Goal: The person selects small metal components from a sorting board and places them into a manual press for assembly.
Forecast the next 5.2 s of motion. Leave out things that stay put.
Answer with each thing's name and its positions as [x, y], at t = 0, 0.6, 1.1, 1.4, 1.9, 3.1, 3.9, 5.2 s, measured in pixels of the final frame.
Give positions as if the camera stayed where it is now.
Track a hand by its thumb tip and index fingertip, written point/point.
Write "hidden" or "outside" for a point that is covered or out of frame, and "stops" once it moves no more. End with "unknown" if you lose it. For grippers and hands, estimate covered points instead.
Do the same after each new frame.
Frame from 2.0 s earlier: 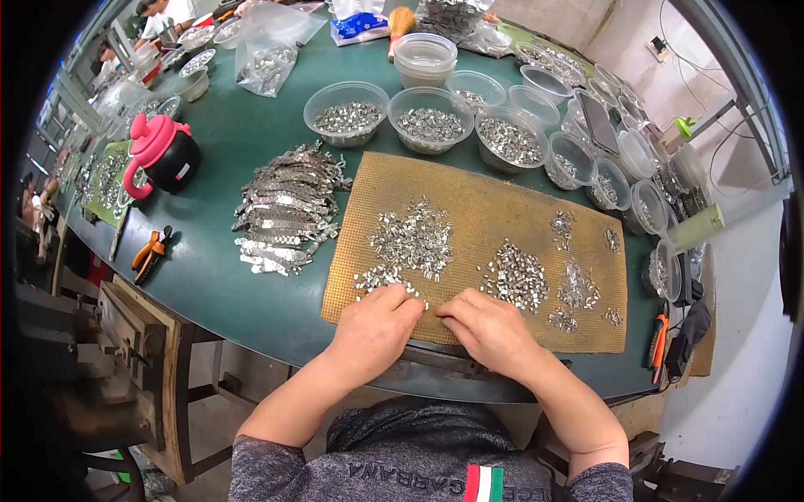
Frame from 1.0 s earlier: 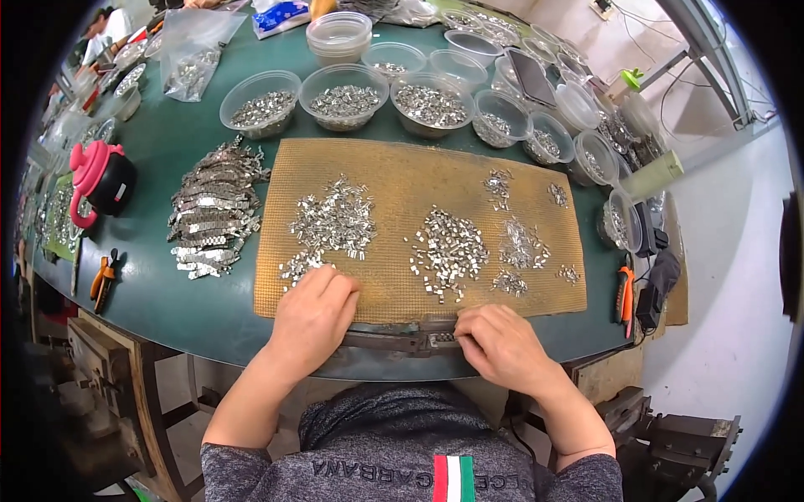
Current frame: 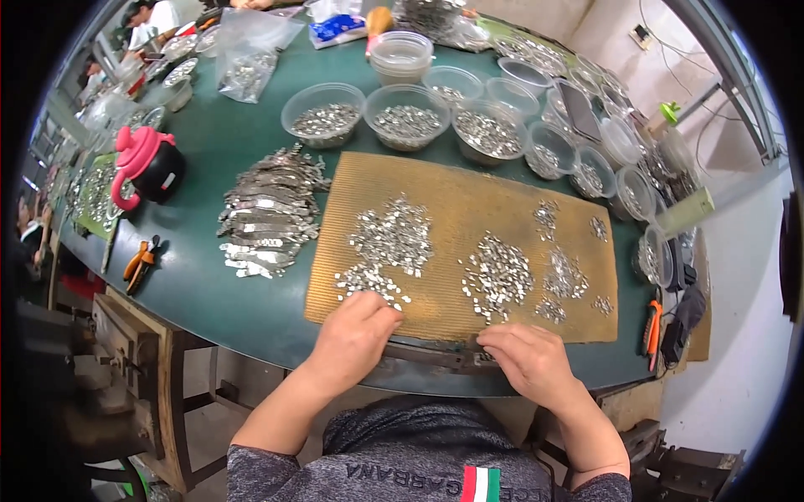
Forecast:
left hand: [396, 325]/[395, 319] [389, 325]/[387, 319] [389, 317]/[388, 312] [427, 336]/[425, 329] [482, 365]/[487, 356] [453, 316]/[453, 308] [471, 299]/[469, 291] [474, 336]/[472, 326]
right hand: [484, 350]/[481, 339] [409, 301]/[419, 298] [492, 340]/[497, 332] [497, 364]/[499, 354] [500, 364]/[503, 353] [526, 341]/[519, 332] [520, 319]/[520, 313] [523, 335]/[522, 325]

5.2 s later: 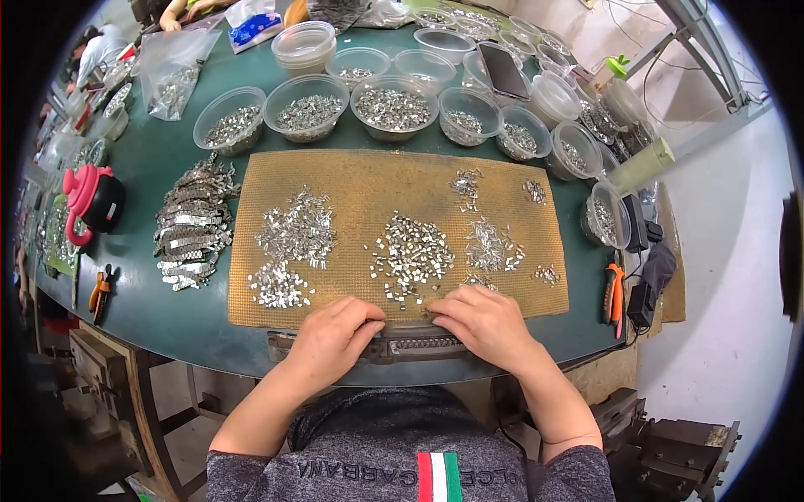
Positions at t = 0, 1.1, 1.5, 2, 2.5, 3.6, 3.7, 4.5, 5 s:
left hand: [380, 325]/[376, 316] [435, 342]/[439, 332] [412, 335]/[415, 326] [421, 323]/[418, 314] [421, 319]/[417, 314] [399, 332]/[395, 323] [408, 335]/[405, 326] [383, 314]/[387, 305] [403, 314]/[400, 304]
right hand: [441, 320]/[438, 309] [459, 343]/[458, 334] [460, 330]/[457, 321] [441, 291]/[446, 284] [444, 295]/[445, 288] [446, 324]/[448, 314] [445, 307]/[448, 299] [434, 344]/[434, 336] [427, 313]/[432, 307]

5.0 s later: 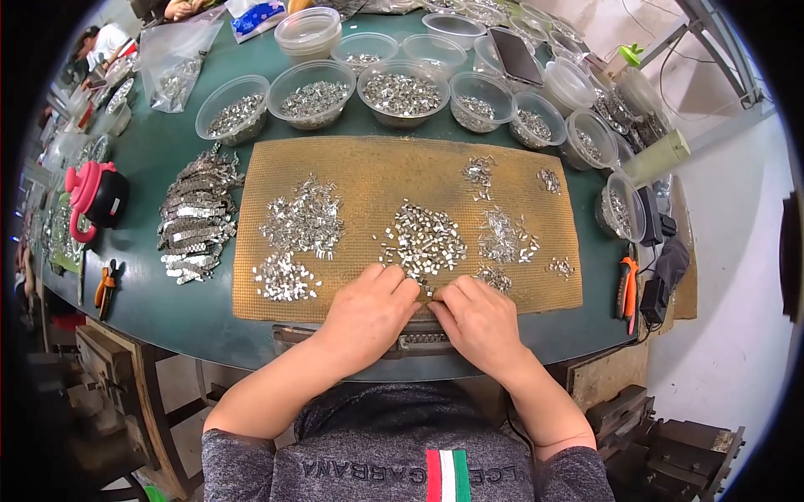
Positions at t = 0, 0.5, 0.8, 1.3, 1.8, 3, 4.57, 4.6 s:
left hand: [412, 307]/[409, 297] [403, 305]/[402, 299] [403, 305]/[399, 299] [413, 334]/[411, 326] [411, 332]/[413, 323] [389, 310]/[380, 301] [400, 340]/[405, 331] [401, 339]/[405, 331]
right hand: [436, 306]/[442, 300] [436, 341]/[439, 332] [439, 320]/[441, 309] [439, 296]/[438, 290] [439, 296]/[440, 292] [438, 337]/[434, 327] [481, 332]/[482, 324] [481, 333]/[483, 325]

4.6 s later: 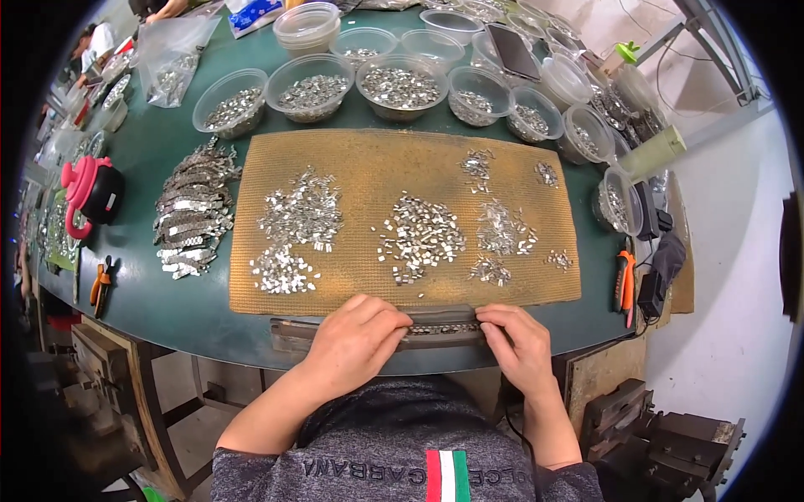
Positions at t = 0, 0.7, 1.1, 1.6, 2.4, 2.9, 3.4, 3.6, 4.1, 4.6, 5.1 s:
hinged metal jig lever: [297, 330] [297, 330] [297, 330] [297, 330] [297, 330] [320, 324] [375, 377] [462, 365] [459, 341] [448, 354] [437, 343]
left hand: [400, 332]/[405, 323] [401, 328]/[404, 320] [401, 330]/[403, 321] [404, 330]/[404, 321] [394, 330]/[396, 321] [280, 330]/[271, 311] [369, 412]/[356, 392] [455, 381]/[475, 360] [414, 345]/[418, 312] [397, 362]/[398, 340] [399, 361]/[393, 333]
right hand: [481, 325]/[483, 317] [481, 326]/[480, 317] [422, 298]/[428, 292] [478, 317]/[481, 311] [482, 327]/[483, 318] [491, 328]/[495, 320] [515, 332]/[518, 317] [513, 332]/[514, 312] [507, 345]/[513, 332] [489, 369]/[488, 329] [510, 239]/[508, 224]

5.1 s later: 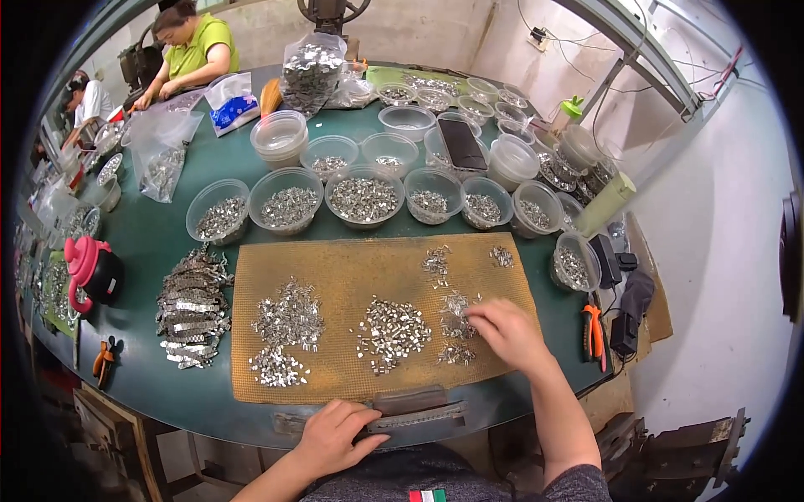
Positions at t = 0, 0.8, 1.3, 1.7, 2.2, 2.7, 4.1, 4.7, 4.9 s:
left hand: [385, 436]/[377, 415] [382, 431]/[375, 413] [378, 431]/[371, 415] [313, 363]/[308, 351] [328, 335]/[327, 331] [322, 341]/[322, 335] [348, 387]/[348, 379] [361, 395]/[366, 387] [361, 398]/[366, 385]
right hand: [470, 327]/[468, 315] [459, 252]/[460, 249] [459, 266]/[462, 264] [471, 287]/[473, 286] [470, 396]/[469, 392] [457, 416]/[455, 410] [503, 374]/[494, 361] [477, 381]/[457, 363] [481, 396]/[462, 381]

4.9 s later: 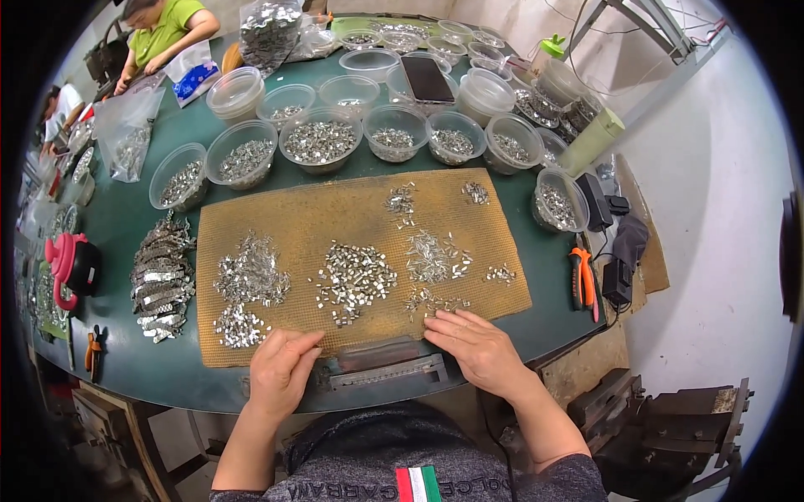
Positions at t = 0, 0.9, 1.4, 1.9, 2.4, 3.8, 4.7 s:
left hand: [317, 352]/[319, 338] [328, 361]/[326, 352] [353, 385]/[353, 377] [355, 389]/[357, 381] [288, 314]/[283, 303] [298, 347]/[293, 337] [318, 357]/[315, 342]
right hand: [453, 347]/[430, 330] [470, 304]/[476, 302] [473, 315]/[469, 309] [470, 321]/[470, 314] [469, 320]/[473, 314] [422, 369]/[420, 363] [421, 369]/[420, 365]

